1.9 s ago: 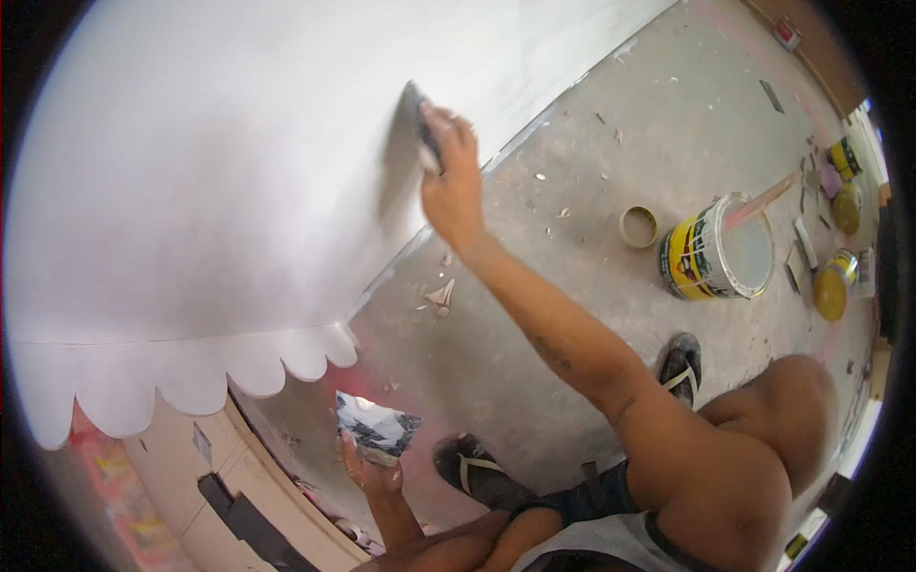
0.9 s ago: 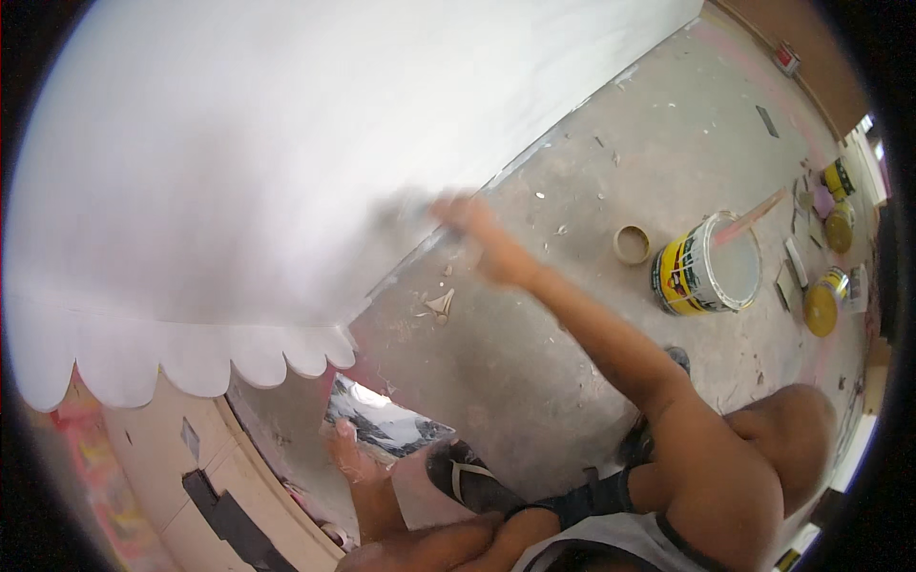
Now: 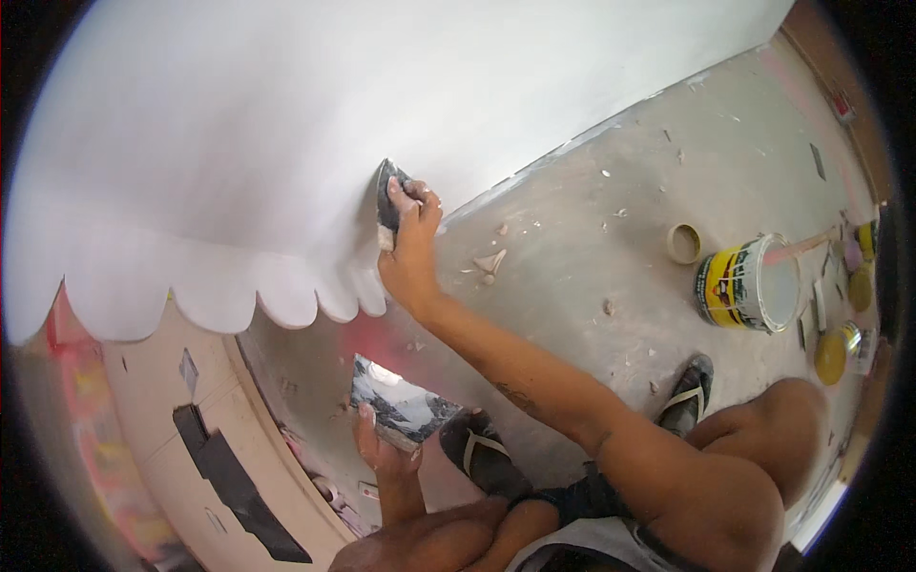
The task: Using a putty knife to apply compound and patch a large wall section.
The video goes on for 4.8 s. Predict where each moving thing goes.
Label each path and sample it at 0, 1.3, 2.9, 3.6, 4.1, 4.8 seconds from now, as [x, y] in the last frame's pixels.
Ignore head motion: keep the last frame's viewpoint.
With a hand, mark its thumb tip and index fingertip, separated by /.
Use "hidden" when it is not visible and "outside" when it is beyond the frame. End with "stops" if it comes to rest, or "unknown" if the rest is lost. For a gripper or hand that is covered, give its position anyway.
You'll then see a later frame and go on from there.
metal putty scraper: [391, 197] [374, 242] [520, 308] [782, 112] [831, 76] [866, 206]
compound-smeared metal putty scraper: [396, 405] [416, 405] [436, 325] [691, 186] [750, 79] [795, 270]
left hand: [416, 421]/[369, 400] [378, 416]/[381, 380] [397, 328]/[421, 301] [695, 182]/[623, 113] [742, 71]/[722, 57] [789, 268]/[784, 249]
right hand: [392, 234]/[394, 181] [379, 268]/[370, 230] [523, 296]/[503, 270] [782, 158]/[743, 122] unknown

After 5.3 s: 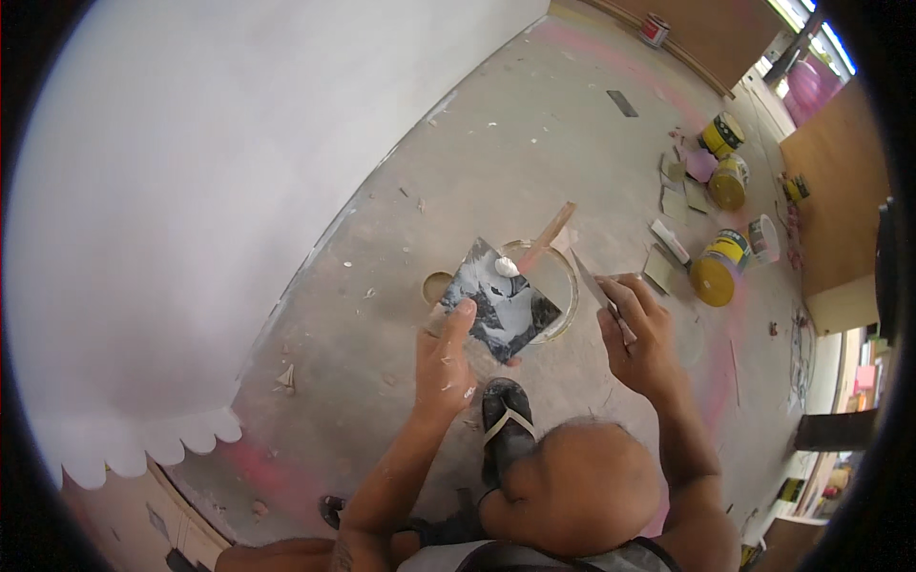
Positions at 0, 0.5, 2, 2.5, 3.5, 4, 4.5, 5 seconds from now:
metal putty scraper: [597, 290] [575, 295] [541, 297] [586, 291] [548, 239] [559, 262] [551, 257] [339, 267]
compound-smeared metal putty scraper: [497, 300] [533, 317] [424, 311] [490, 318] [500, 325] [437, 284] [437, 302] [291, 462]
left hand: [474, 305]/[493, 284] [522, 336]/[522, 306] [400, 309]/[410, 296] [474, 303]/[490, 302] [452, 330]/[475, 289] [433, 316]/[438, 274] [409, 339]/[465, 315] [288, 480]/[311, 456]
right hand: [599, 328]/[590, 278] [586, 319]/[581, 291] [559, 305]/[556, 299] [606, 314]/[604, 291] [592, 232]/[569, 220] [587, 268]/[573, 255] [577, 262]/[540, 244] [342, 266]/[338, 252]

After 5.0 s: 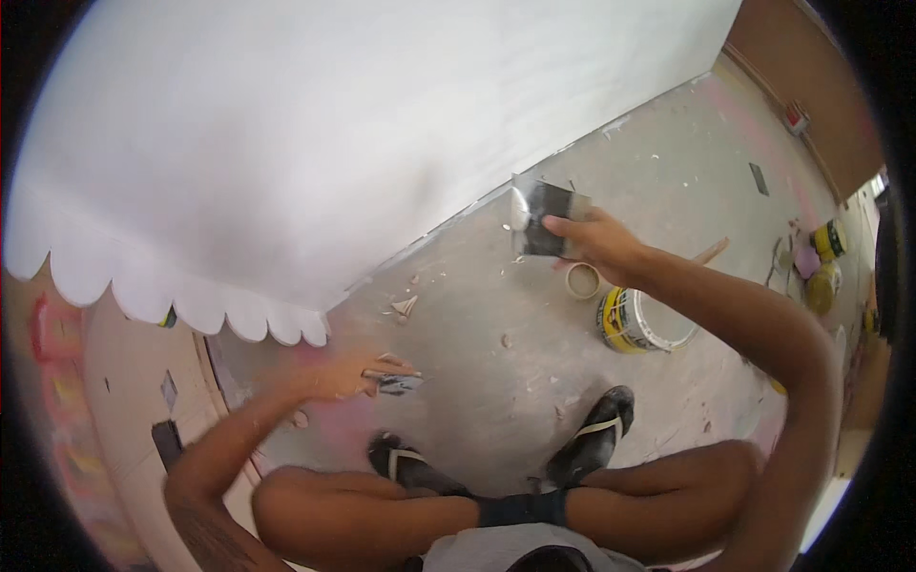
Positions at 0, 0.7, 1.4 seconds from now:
metal putty scraper: [545, 219] [491, 151] [448, 167]
compound-smeared metal putty scraper: [394, 380] [394, 417] [374, 416]
left hand: [381, 396]/[417, 382] [387, 426]/[392, 403] [367, 427]/[369, 403]
right hand: [554, 218]/[544, 207] [498, 162]/[500, 141] [445, 184]/[449, 156]

